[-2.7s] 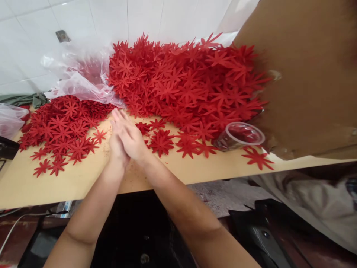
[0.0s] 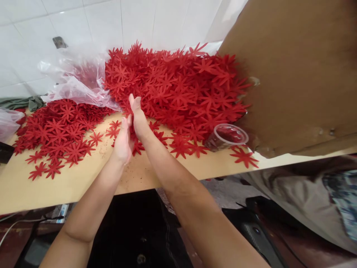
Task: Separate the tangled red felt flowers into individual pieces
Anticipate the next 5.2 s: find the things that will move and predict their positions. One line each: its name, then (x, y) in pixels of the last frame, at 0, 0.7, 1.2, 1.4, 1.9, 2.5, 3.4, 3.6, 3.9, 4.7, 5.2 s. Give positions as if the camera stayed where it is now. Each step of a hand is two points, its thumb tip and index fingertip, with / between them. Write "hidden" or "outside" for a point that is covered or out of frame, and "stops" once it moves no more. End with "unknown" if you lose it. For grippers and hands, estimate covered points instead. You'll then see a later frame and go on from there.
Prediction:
bunch of red felt flowers: (131, 125) (113, 143) (113, 143) (113, 143) (111, 147) (114, 121) (116, 125) (124, 123) (123, 123) (116, 127) (111, 123)
left hand: (126, 115)/(138, 106) (119, 122)/(123, 119) (101, 119)/(107, 115) (96, 115)/(112, 112) (80, 117)/(92, 112) (109, 121)/(113, 117) (120, 125)/(119, 128) (123, 126)/(123, 127) (124, 130)/(123, 128) (120, 124)/(121, 125) (115, 123)/(113, 123)
right hand: (135, 100)/(127, 94) (207, 130)/(213, 136) unknown

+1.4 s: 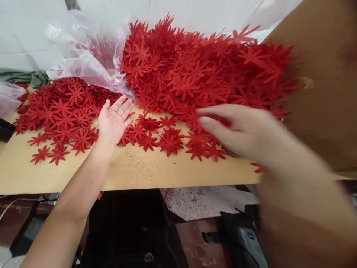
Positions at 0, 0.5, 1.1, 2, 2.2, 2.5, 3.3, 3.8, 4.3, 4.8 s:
bunch of red felt flowers: (129, 135) (123, 138) (131, 108) (131, 113) (140, 113) (139, 112) (130, 116) (125, 110) (126, 111) (140, 116)
left hand: (110, 99)/(129, 98) (90, 100)/(103, 95) (126, 108)/(129, 103) (135, 114)/(132, 118) (139, 115)/(137, 116) (137, 120)/(138, 118) (135, 113)/(135, 114) (129, 111)/(127, 111) (134, 111)/(131, 111) (139, 112)/(142, 118)
right hand: (194, 124)/(190, 121) (117, 142)/(116, 134) (132, 110)/(131, 114) (132, 118)/(134, 114) (140, 112)/(143, 111) (140, 111)/(144, 111) (135, 121)/(134, 115) (222, 113)/(223, 112) unknown

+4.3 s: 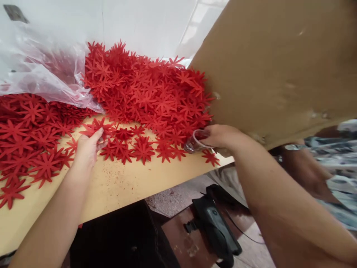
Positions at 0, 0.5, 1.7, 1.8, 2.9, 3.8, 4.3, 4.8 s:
bunch of red felt flowers: (97, 130) (112, 133) (101, 128) (104, 130) (110, 135) (107, 129) (109, 132) (107, 129)
left hand: (105, 128)/(102, 129) (110, 129)/(114, 134) (100, 131)/(103, 133) (103, 133)/(106, 134) (115, 134)/(114, 133) (109, 130)/(108, 132) stops

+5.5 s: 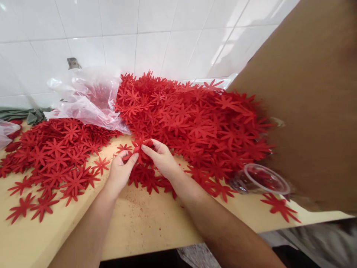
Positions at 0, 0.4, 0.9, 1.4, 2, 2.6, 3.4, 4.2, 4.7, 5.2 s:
bunch of red felt flowers: (139, 149) (147, 144) (137, 151) (144, 150) (138, 153) (148, 150) (151, 140) (156, 135) (137, 142) (140, 148)
single red felt flower: hidden hidden hidden hidden hidden (135, 152) (180, 52) hidden hidden hidden
left hand: (139, 154)/(137, 157) (129, 157)/(129, 152) (136, 151)/(131, 153) (130, 149)/(125, 152) (137, 152)/(133, 155) (136, 150)/(136, 155) (151, 55)/(144, 57) (158, 140)/(150, 130) (134, 143)/(130, 142) (131, 149)/(129, 147)
right hand: (141, 147)/(142, 147) (144, 144)/(148, 144) (135, 154)/(139, 154) (140, 147)/(145, 150) (134, 155)/(141, 155) (135, 155)/(144, 153) (150, 140)/(151, 143) (160, 134)/(155, 139) (144, 147)/(145, 148) (150, 141)/(151, 151)

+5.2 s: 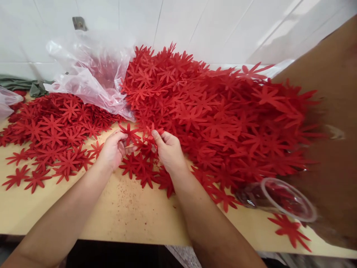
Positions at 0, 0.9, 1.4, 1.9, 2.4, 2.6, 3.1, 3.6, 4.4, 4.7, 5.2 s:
bunch of red felt flowers: (139, 137) (141, 139) (139, 135) (140, 136) (142, 136) (143, 135) (129, 136) (139, 144) (138, 136) (137, 137) (134, 133)
single red felt flower: hidden hidden hidden hidden hidden hidden (154, 127) (185, 109) (249, 73) stops
left hand: (129, 136)/(127, 134) (142, 139)/(137, 138) (142, 139)/(137, 135) (144, 138)/(139, 139) (143, 137)/(137, 138) (146, 139)/(140, 138) (140, 137)/(138, 136) (144, 142)/(144, 146) (139, 139)/(142, 138) (139, 138)/(138, 139) (135, 134)/(136, 133)
right hand: (151, 130)/(152, 142) (144, 135)/(146, 137) (161, 128)/(161, 129) (139, 138)/(142, 137) (162, 129)/(166, 130) (162, 128)/(164, 130) (158, 122)/(158, 125) unknown

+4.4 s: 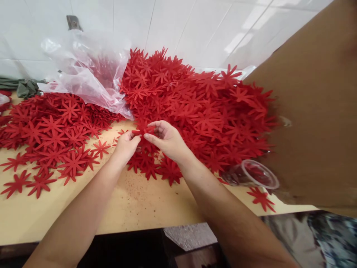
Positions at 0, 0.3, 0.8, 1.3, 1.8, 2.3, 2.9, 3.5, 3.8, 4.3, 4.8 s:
left hand: (143, 135)/(146, 134) (143, 134)/(143, 135) (140, 131)/(140, 130) (148, 137)/(145, 133) (149, 138)/(143, 135) (150, 132)/(145, 134) (148, 131)/(144, 133) (150, 128)/(148, 134) (143, 126)/(146, 132) unknown
right hand: (143, 135)/(148, 129) (144, 135)/(146, 132) (160, 124)/(163, 124) (153, 129)/(156, 126) (152, 130)/(157, 128) (143, 138)/(147, 136) (152, 129)/(152, 135) (154, 130)/(155, 130) (151, 133)/(149, 135) (146, 129)/(144, 126) unknown

